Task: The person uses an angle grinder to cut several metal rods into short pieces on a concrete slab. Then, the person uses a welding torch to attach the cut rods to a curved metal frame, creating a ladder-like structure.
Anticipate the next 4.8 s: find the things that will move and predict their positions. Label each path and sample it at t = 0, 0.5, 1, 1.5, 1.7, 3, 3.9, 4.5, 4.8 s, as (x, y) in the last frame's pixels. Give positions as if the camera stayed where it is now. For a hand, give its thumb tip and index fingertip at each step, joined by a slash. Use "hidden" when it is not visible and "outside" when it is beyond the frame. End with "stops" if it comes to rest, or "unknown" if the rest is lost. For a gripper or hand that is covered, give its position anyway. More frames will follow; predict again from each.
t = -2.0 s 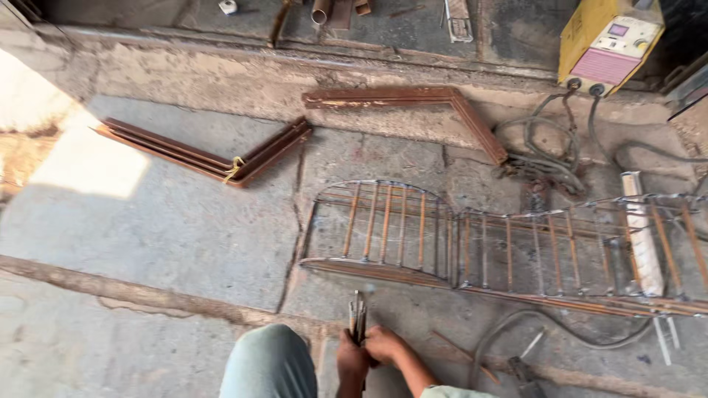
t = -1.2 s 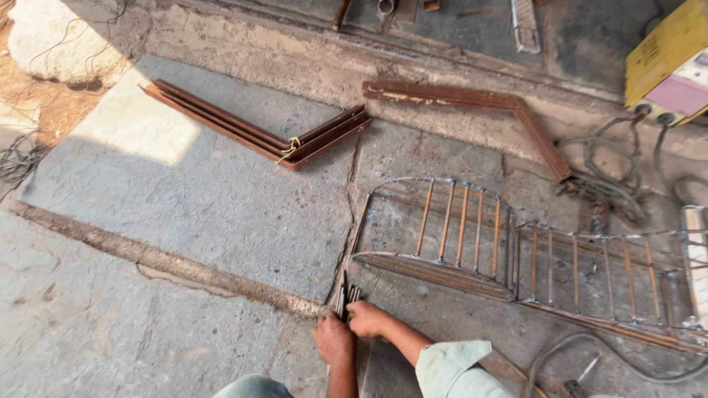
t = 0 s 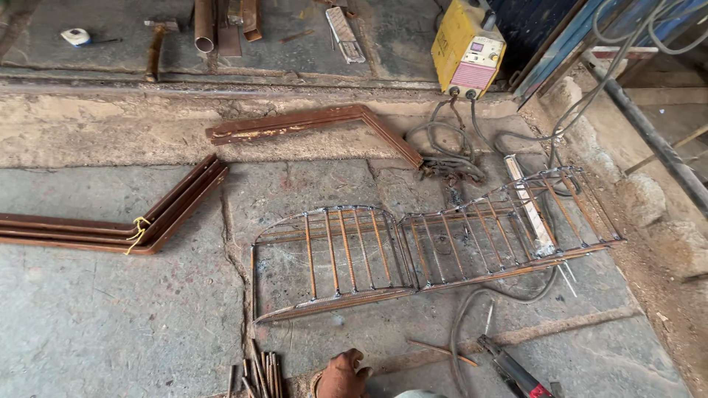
welding electrode holder: (513, 370) (513, 370) (513, 370) (532, 323) (542, 298) (302, 249) (294, 249) stops
left hand: (367, 372)/(359, 358) (364, 364)/(354, 351) (326, 357)/(315, 346) (249, 394)/(242, 389) outside/(220, 394) (282, 282)/(278, 269) (275, 284)/(274, 272) stops
right hand: (442, 360)/(445, 341) (480, 355)/(482, 341) (505, 318)/(492, 306) (538, 273)/(492, 259) (536, 244)/(477, 234) (306, 215)/(318, 215) (292, 231)/(308, 221) (289, 235)/(306, 224) (288, 238)/(309, 225)

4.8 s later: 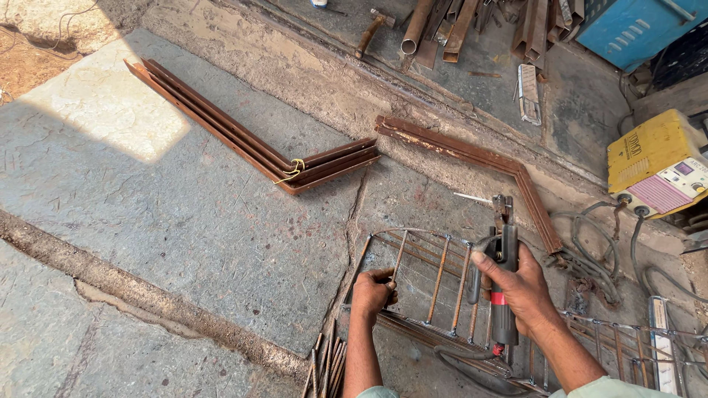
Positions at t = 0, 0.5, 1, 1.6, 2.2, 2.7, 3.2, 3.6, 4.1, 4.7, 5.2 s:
welding electrode holder: (504, 273) (480, 267) (459, 270) (452, 268) (452, 268) (470, 280) (458, 262) (457, 264) (462, 259) stops
right hand: (476, 256)/(489, 255) (445, 286)/(479, 243) (445, 305)/(461, 237) (435, 299)/(453, 235) (437, 296)/(455, 232) (446, 272)/(456, 270) (439, 294)/(464, 235) (438, 297)/(461, 234) (443, 292)/(469, 238) stops

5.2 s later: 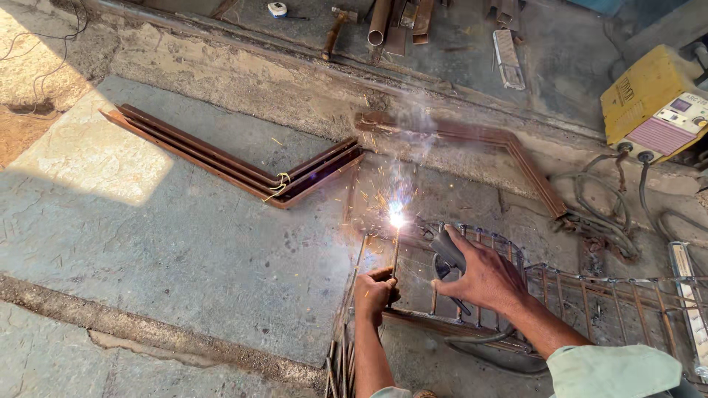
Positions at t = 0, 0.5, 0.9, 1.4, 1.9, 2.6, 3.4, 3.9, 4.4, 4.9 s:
welding electrode holder: (448, 251) (445, 252) (444, 252) (443, 250) (460, 235) (454, 238) (439, 255) stops
left hand: (394, 280)/(393, 268) (395, 280)/(394, 268) (394, 280)/(393, 267) (395, 279)/(394, 268) (377, 294)/(375, 284) (386, 298)/(383, 285) (382, 301)/(380, 293) (382, 301)/(383, 297) stops
right hand: (436, 288)/(451, 222) (437, 291)/(450, 225) (435, 290)/(449, 225) (434, 289)/(448, 223) (437, 271)/(466, 200) (434, 274)/(461, 210) (430, 292)/(441, 228) (426, 294)/(439, 229) stops

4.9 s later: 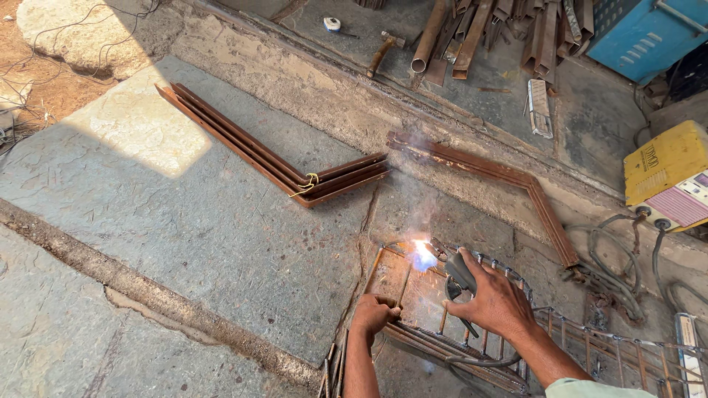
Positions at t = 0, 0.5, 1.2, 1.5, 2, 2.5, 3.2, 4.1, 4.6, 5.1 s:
welding electrode holder: (461, 274) (460, 274) (447, 277) (460, 270) (463, 272) (466, 269) (465, 271) (483, 253) (520, 290) (511, 288)
right hand: (450, 309)/(466, 247) (445, 307)/(462, 244) (447, 311)/(453, 255) (444, 300)/(468, 247) (446, 303)/(468, 246) (446, 298)/(469, 243) (449, 302)/(470, 244) (461, 286)/(493, 222) (487, 322)/(529, 258) (479, 321)/(516, 256)

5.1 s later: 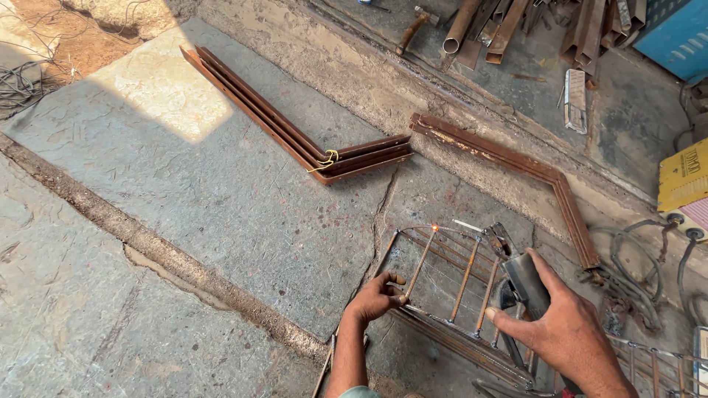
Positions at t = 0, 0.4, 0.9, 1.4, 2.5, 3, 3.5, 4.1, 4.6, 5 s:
welding electrode holder: (527, 285) (522, 286) (495, 310) (470, 327) (468, 326) (468, 326) (468, 325) (466, 325) (507, 295) (646, 293)
left hand: (404, 300)/(403, 284) (404, 301)/(400, 286) (378, 276)/(374, 269) (403, 242)/(412, 256) (408, 245)/(401, 262) (409, 245)/(399, 258) (411, 245)/(404, 266) (378, 252)/(380, 255) (331, 338)/(324, 329) (307, 351)/(302, 346)
right hand: (490, 315)/(535, 253) (491, 316)/(531, 258) (470, 347)/(494, 275) (460, 373)/(467, 290) (461, 372)/(465, 291) (456, 370)/(462, 290) (456, 368)/(469, 301) (459, 368)/(463, 291) (481, 335)/(515, 262) (604, 311)/(622, 279)

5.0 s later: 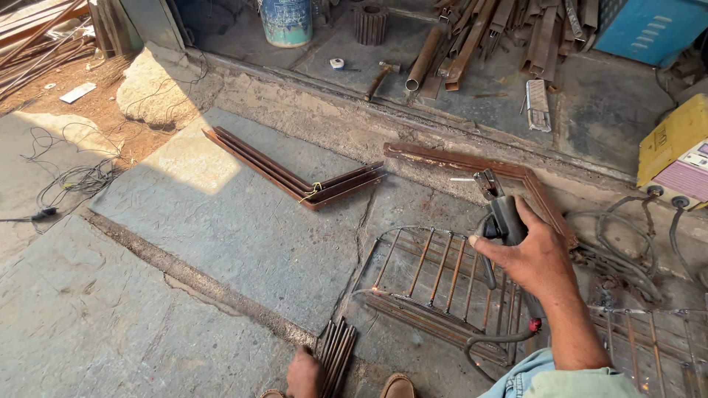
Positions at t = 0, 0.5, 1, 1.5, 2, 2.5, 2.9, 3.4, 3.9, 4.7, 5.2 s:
welding electrode holder: (508, 224) (510, 229) (493, 223) (492, 228) (492, 227) (497, 227) (497, 228) (498, 227) (501, 230) (443, 238) (442, 238)
short metal rod: hidden (389, 264) (406, 259) (410, 253) stops
left hand: (311, 351)/(308, 349) (394, 255)/(394, 253) (411, 268)/(405, 259) (412, 260)/(409, 252) stops
right hand: (473, 243)/(498, 220) (475, 238)/(498, 211) (461, 230)/(485, 201) (458, 237)/(487, 206) (460, 237)/(485, 206) (464, 237)/(492, 206) (463, 237)/(493, 207) (464, 236)/(492, 209) (464, 240)/(495, 207) (429, 262)/(444, 212) (427, 262)/(444, 213)

